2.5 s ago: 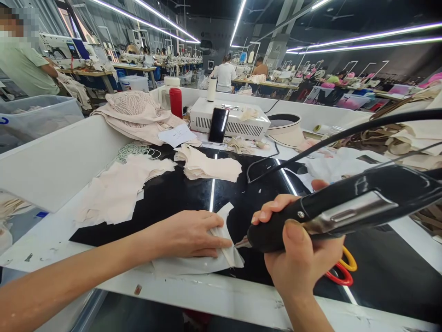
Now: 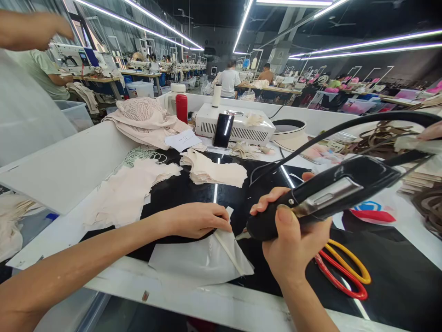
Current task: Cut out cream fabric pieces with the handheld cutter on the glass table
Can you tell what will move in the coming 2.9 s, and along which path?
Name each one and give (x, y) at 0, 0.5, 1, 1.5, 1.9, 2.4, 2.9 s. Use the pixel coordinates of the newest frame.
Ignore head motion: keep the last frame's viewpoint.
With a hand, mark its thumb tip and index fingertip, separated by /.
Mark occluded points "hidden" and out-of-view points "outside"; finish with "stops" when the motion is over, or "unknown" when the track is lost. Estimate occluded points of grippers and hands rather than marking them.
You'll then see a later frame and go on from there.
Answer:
black handheld electric cutter: (321, 197) (321, 199) (309, 190) (298, 183) (293, 177) (312, 181) (337, 187)
left hand: (215, 224)/(231, 236) (211, 227)/(225, 237) (210, 227)/(227, 237) (209, 227)/(227, 238) (210, 227)/(227, 238) (213, 223)/(226, 229) (233, 253)/(228, 242)
right hand: (275, 200)/(306, 175) (272, 202)/(299, 181) (268, 191)/(292, 174) (262, 185)/(285, 168) (260, 179)/(283, 165) (270, 184)/(292, 182) (299, 224)/(295, 203)

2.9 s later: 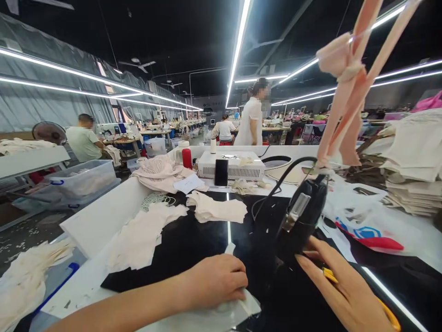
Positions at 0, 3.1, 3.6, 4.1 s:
red and yellow scissors: (333, 278) hidden (349, 329) (325, 288)
cream fabric piece with seam: (221, 314) outside hidden hidden
left hand: (247, 302)/(240, 289) outside outside unknown

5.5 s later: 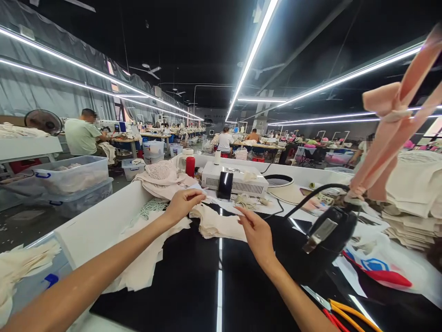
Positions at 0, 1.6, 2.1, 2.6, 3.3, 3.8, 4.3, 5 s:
red and yellow scissors: (337, 314) (354, 317) (355, 323) stops
cream fabric piece with seam: (144, 254) (144, 254) (139, 252) (218, 312) outside outside (204, 303) (207, 313)
right hand: (233, 213)/(232, 210) outside/(305, 310) unknown

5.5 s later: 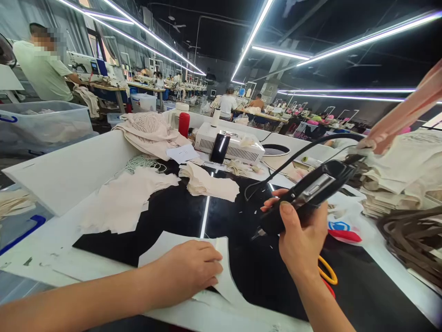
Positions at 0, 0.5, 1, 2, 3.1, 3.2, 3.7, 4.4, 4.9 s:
black handheld electric cutter: (305, 196) (290, 193) (284, 195) (283, 196) (283, 196) (283, 196) (282, 196) (279, 198) (276, 197)
cream fabric piece with seam: (190, 258) (187, 261) (182, 262) (179, 263) stops
left hand: (217, 279)/(218, 276) (219, 259)/(217, 273) (216, 259)/(220, 271) (213, 265)/(218, 276) (221, 264)/(228, 259) (222, 264)/(229, 258) (228, 263)/(227, 256) (226, 267)/(227, 258) (224, 265)/(225, 257)
right hand: (278, 197)/(290, 194) (264, 196)/(274, 187) (264, 199)/(268, 189) (263, 203)/(266, 190) (261, 202)/(264, 194) (260, 202)/(264, 195) (261, 201)/(263, 190) (256, 201)/(261, 192) (253, 201)/(259, 195)

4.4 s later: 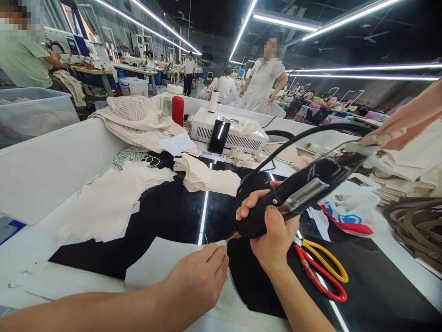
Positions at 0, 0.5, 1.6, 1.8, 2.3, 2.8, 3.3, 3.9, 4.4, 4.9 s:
black handheld electric cutter: (291, 196) (289, 197) (329, 217) (352, 237) (345, 245) (351, 245) (358, 246) (350, 242) (368, 251) (358, 250)
cream fabric piece with seam: (174, 263) (174, 263) (182, 249) (176, 248) (180, 253) (181, 247) (177, 248) stops
left hand: (228, 269)/(229, 258) (226, 267)/(226, 257) (213, 236)/(213, 238) (222, 252)/(229, 253) (242, 300)/(238, 281) (242, 293)/(234, 277) (237, 291)/(236, 279) (236, 291)/(236, 276) (235, 291)/(236, 277) (229, 273)/(232, 275)
right hand: (264, 203)/(270, 190) (262, 203)/(267, 193) (285, 218)/(298, 208) (302, 233)/(316, 215) (300, 240)/(314, 224) unknown

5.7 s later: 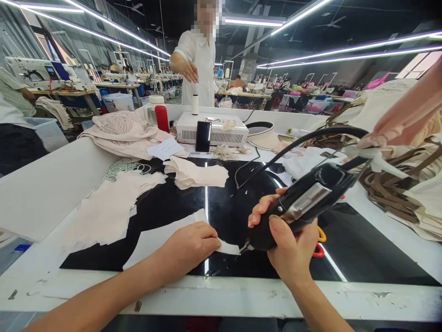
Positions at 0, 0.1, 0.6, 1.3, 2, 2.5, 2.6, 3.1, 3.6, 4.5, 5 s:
black handheld electric cutter: (301, 205) (300, 205) (291, 195) (274, 194) (281, 195) (284, 204) (284, 204) (299, 208) (290, 202) (285, 201) (286, 200)
cream fabric piece with seam: (174, 238) (174, 238) (174, 237) (174, 238) (174, 238) (174, 238) (174, 238) (174, 239) (189, 241) (186, 239) (185, 240)
left hand: (212, 242)/(218, 250) (211, 242)/(218, 249) (212, 243)/(218, 250) (211, 247)/(219, 250) (211, 245)/(217, 251) (211, 245)/(218, 251) (212, 245)/(218, 251) (212, 244)/(217, 251) (209, 228)/(212, 232) (187, 230)/(193, 233) (187, 234)/(193, 235)
right hand: (268, 211)/(278, 196) (268, 210)/(279, 196) (258, 201)/(271, 188) (244, 200)/(258, 186) (252, 201)/(266, 188) (248, 211)/(262, 195) (247, 210)/(261, 195) (262, 211)/(276, 197) (256, 208)/(273, 193) (253, 204)/(269, 197) (254, 203)/(270, 197)

